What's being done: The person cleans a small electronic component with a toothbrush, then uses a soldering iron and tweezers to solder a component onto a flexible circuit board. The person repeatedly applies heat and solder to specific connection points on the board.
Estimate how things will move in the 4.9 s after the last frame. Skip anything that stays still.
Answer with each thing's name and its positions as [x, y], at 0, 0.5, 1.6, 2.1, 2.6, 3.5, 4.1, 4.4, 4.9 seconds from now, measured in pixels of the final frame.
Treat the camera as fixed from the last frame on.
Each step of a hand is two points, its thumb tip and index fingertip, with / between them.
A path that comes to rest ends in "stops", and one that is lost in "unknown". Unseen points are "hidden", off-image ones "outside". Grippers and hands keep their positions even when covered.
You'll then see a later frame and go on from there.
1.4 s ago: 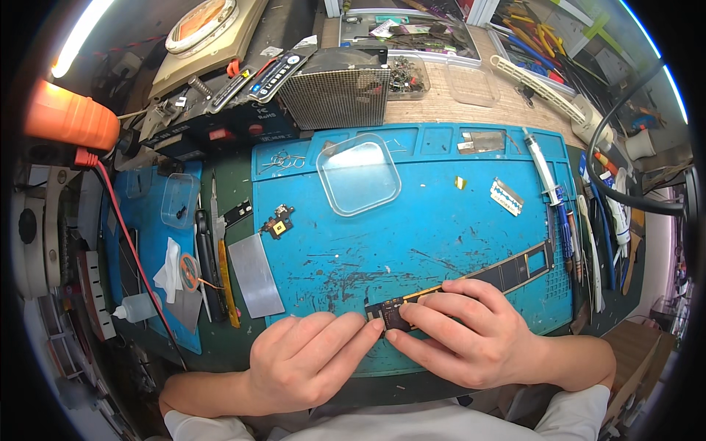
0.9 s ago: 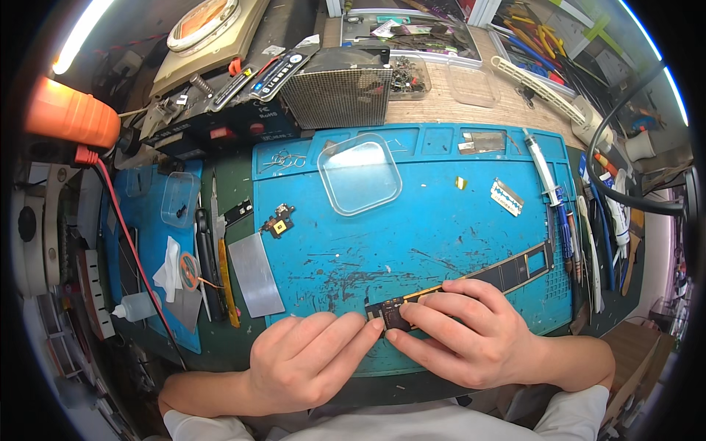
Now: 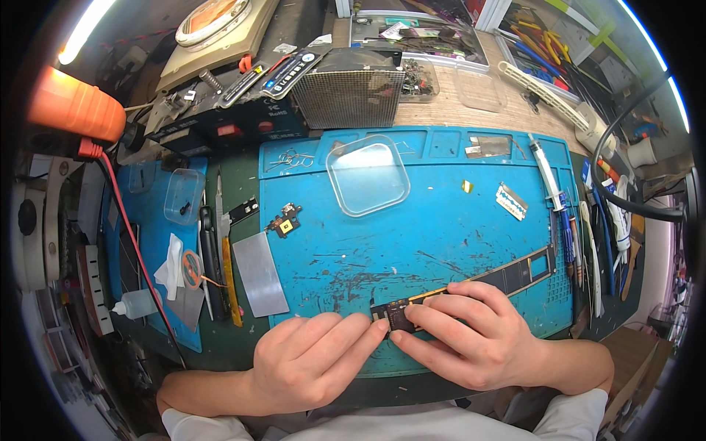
blue and yellow soldering iron: hidden hidden hidden hidden hidden [540, 309] [537, 312] [624, 308] hidden
left hand: [348, 349]/[378, 321] [348, 349]/[376, 321] [351, 325]/[375, 315] [367, 315]/[391, 310] [363, 322]/[393, 311] [352, 342]/[380, 319] [352, 345]/[380, 322] [351, 340]/[379, 319] [359, 318]/[379, 310]

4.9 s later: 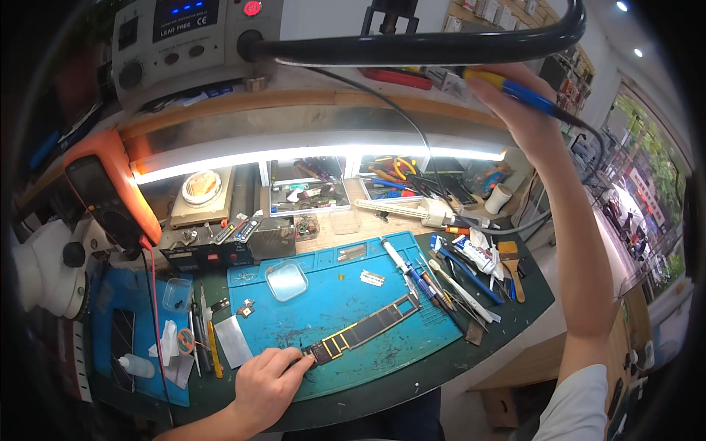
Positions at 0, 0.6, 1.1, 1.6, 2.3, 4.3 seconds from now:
blue and yellow soldering iron: [496, 82] [520, 63] [411, 322] [405, 323] [402, 322] [399, 329]
right hand: [470, 83]/[466, 64] [528, 50]/[516, 62] [382, 330]/[393, 324] [381, 320]/[390, 329] [378, 316]/[387, 326] [378, 326]/[384, 333]

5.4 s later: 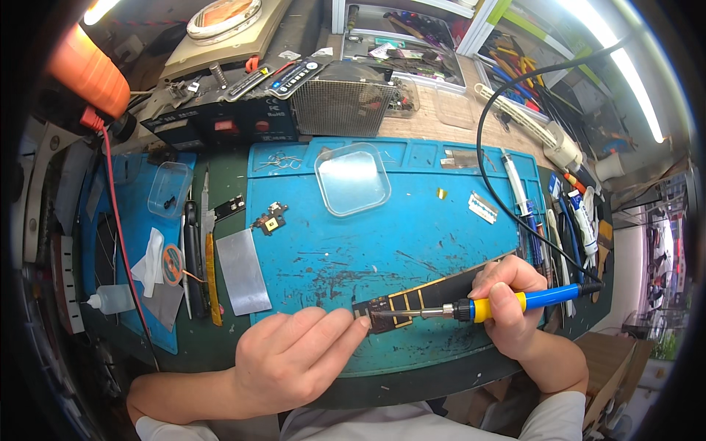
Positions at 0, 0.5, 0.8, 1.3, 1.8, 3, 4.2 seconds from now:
blue and yellow soldering iron: [507, 304] [505, 309] [510, 305] [508, 301] [507, 303] [502, 313] [500, 318]
left hand: [329, 348]/[361, 320] [330, 348]/[359, 320] [330, 348]/[360, 320] [330, 345]/[358, 320] [327, 344]/[358, 321] [323, 352]/[352, 334] [325, 355]/[356, 338]
right hand: [485, 289]/[481, 298] [481, 293]/[478, 304] [493, 287]/[485, 297] [491, 283]/[484, 293] [488, 285]/[481, 295] [477, 300]/[481, 306] [474, 312]/[475, 312]

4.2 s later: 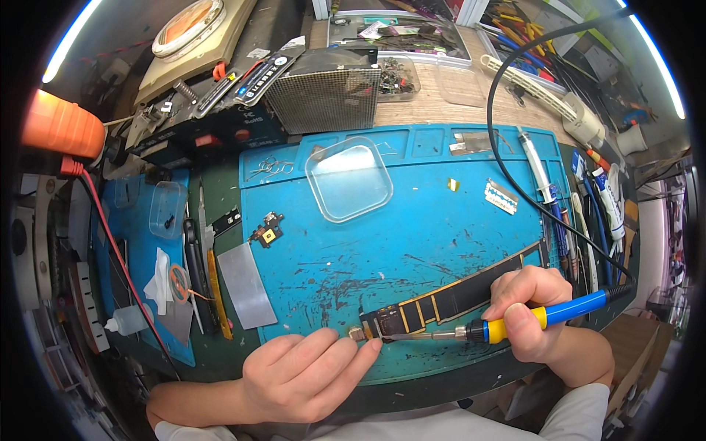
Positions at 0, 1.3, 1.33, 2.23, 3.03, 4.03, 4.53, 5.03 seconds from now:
blue and yellow soldering iron: [521, 323] [522, 322] [522, 322] [520, 323] [591, 324] hidden hidden [524, 307]
right hand: [492, 318]/[494, 316] [496, 314]/[495, 316] [496, 314]/[495, 315] [491, 315]/[494, 316] [590, 307]/[586, 290] unknown

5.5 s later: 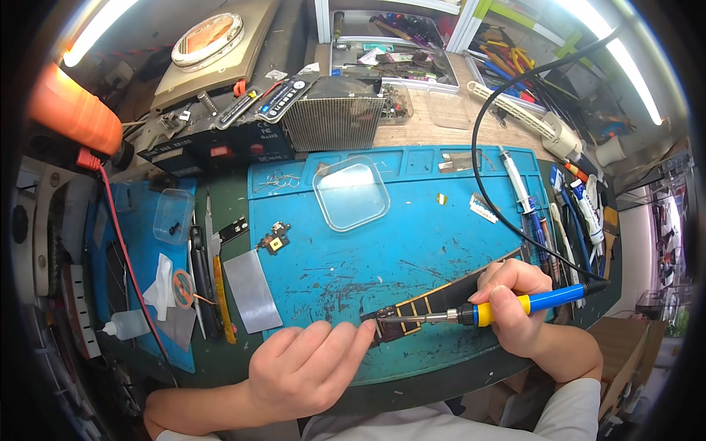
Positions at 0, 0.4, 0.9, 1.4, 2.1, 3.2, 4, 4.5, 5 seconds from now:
right hand: [483, 293]/[484, 304] [479, 299]/[482, 308] [479, 301]/[479, 307] [482, 299]/[478, 307] [478, 302]/[478, 309] stops

